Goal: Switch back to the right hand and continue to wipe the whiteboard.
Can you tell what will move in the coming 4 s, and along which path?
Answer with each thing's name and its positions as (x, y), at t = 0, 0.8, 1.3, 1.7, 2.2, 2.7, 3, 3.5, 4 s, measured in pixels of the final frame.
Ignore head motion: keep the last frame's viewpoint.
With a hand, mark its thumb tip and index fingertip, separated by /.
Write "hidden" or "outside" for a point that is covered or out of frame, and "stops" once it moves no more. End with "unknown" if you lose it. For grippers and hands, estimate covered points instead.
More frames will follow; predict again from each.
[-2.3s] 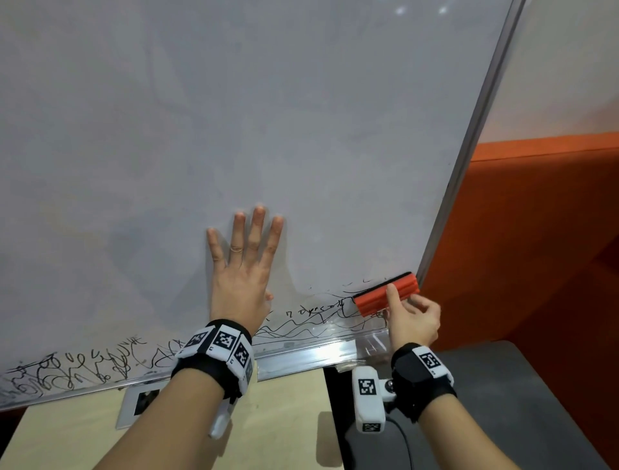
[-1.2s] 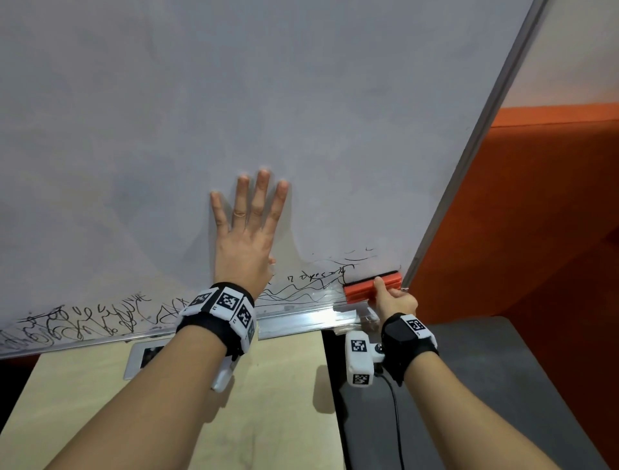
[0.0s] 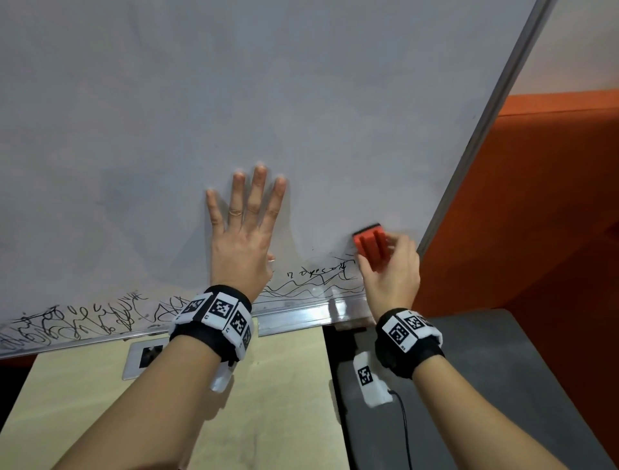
orange whiteboard eraser: (372, 246) (366, 275) (346, 284) (348, 278) (392, 283) (371, 273) (364, 272) (345, 271) (326, 282)
left hand: (264, 251)/(274, 179) (299, 358)/(265, 306) (300, 365)/(276, 324) stops
right hand: (361, 256)/(384, 242) (360, 296)/(355, 269) (334, 291)/(357, 278) (334, 284)/(359, 275) (386, 277)/(406, 276) (363, 268)/(385, 271) (350, 269)/(377, 271) (330, 274)/(357, 270) (313, 287)/(336, 284)

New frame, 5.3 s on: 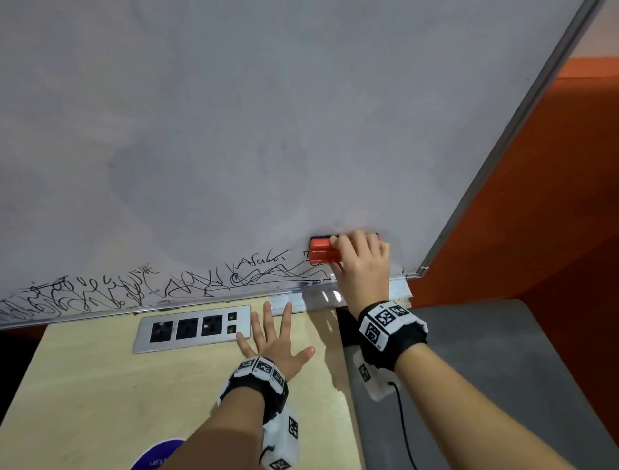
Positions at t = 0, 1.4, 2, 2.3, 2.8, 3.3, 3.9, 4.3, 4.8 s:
orange whiteboard eraser: (341, 248) (363, 264) (351, 261) (338, 250) (333, 267) (375, 264) (393, 266) (354, 268) (343, 271)
right hand: (333, 260)/(339, 243) (360, 278)/(352, 258) (346, 269)/(341, 253) (331, 255)/(331, 241) (330, 273)/(325, 260) (364, 271)/(385, 263) (381, 273)/(400, 265) (339, 272)/(360, 267) (328, 275)/(352, 273)

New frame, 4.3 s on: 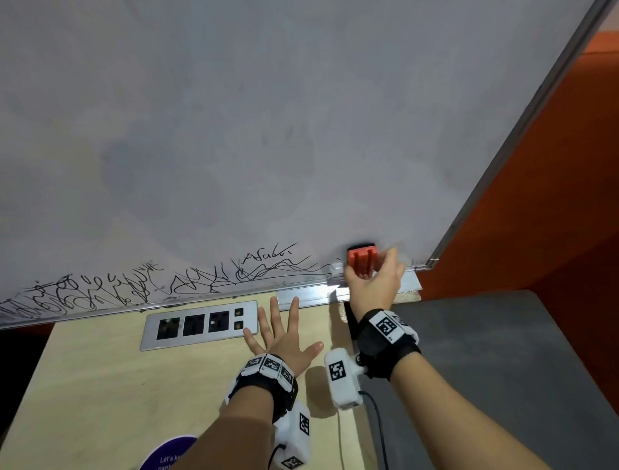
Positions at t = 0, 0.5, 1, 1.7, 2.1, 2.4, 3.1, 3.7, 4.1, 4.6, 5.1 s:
orange whiteboard eraser: (362, 262) (351, 265) (346, 252) (332, 257) (327, 254) (322, 255) (313, 259) (311, 253) (309, 243) (299, 225) (287, 236)
left hand: (321, 342)/(294, 298) (321, 342)/(294, 298) (322, 341)/(293, 297) (322, 347)/(290, 298) (311, 347)/(293, 301) (238, 244)/(221, 226) (241, 254)/(179, 168) stops
right hand: (347, 266)/(369, 261) (336, 269)/(360, 267) (330, 256)/(359, 257) (318, 260)/(343, 261) (312, 261)/(338, 257) (306, 260)/(333, 255) (298, 262)/(323, 261) (296, 255)/(325, 259) (295, 246)/(324, 251) (279, 232)/(310, 232) (272, 244)/(299, 233)

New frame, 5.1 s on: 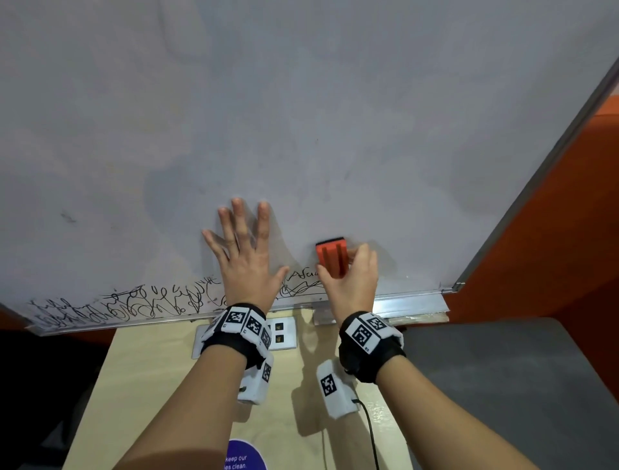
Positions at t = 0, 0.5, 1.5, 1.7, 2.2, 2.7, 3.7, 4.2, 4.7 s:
orange whiteboard eraser: (333, 258) (346, 259) (360, 262) (336, 248) (330, 263) (317, 254) (300, 272) (322, 274) (316, 269)
left hand: (292, 271)/(252, 201) (295, 289)/(254, 203) (264, 279)/(260, 209) (240, 276)/(258, 217) (253, 278)/(258, 219) (263, 283)/(259, 221) (259, 275)/(259, 222) stops
right hand: (318, 264)/(344, 256) (335, 268)/(356, 257) (347, 266)/(372, 260) (322, 253)/(350, 249) (313, 262)/(342, 261) (302, 258)/(329, 257) (286, 282)/(309, 273) (309, 279)/(333, 274) (302, 276)/(327, 270)

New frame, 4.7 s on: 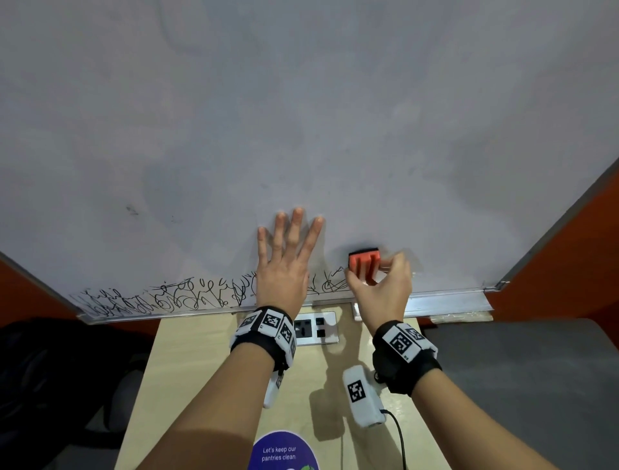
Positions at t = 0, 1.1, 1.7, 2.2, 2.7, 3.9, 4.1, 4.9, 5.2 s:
orange whiteboard eraser: (364, 266) (377, 276) (378, 272) (367, 276) (352, 282) (349, 272) (342, 258) (321, 275) (331, 282)
left hand: (301, 269)/(312, 218) (310, 272)/(313, 218) (300, 271)/(312, 220) (306, 274)/(312, 220) (305, 277)/(311, 222) (283, 245)/(258, 191) (284, 243)/(251, 184) (283, 248)/(250, 188) (282, 249)/(252, 192)
right hand: (349, 272)/(375, 267) (361, 281)/(386, 277) (368, 273)/(389, 281) (357, 275)/(380, 285) (348, 278)/(366, 287) (340, 265)/(362, 276) (330, 257)/(354, 266) (308, 281)/(328, 270) (325, 291)/(314, 280)

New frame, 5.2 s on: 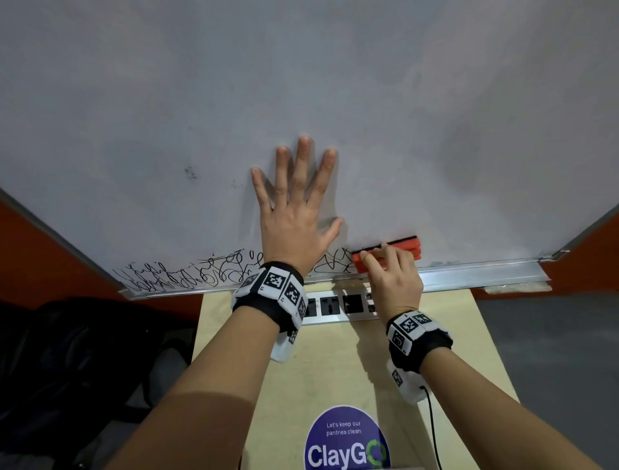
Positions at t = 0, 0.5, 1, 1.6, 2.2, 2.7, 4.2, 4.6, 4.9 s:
orange whiteboard eraser: (386, 254) (338, 256) (375, 259) (371, 256) (366, 237) (360, 256) (365, 229) (368, 232) (366, 244)
left hand: (343, 218)/(323, 151) (345, 218)/(324, 151) (342, 218)/(324, 152) (338, 219)/(323, 155) (340, 218)/(325, 157) (338, 220)/(325, 161) (337, 220)/(324, 164) (325, 219)/(327, 168) (312, 223)/(327, 170)
right hand: (378, 264)/(368, 252) (324, 269)/(340, 245) (364, 255)/(393, 255) (359, 248)/(385, 249) (353, 232)/(380, 235) (348, 253)/(375, 252) (356, 221)/(384, 225) (359, 222)/(387, 226) (366, 232)/(390, 239)

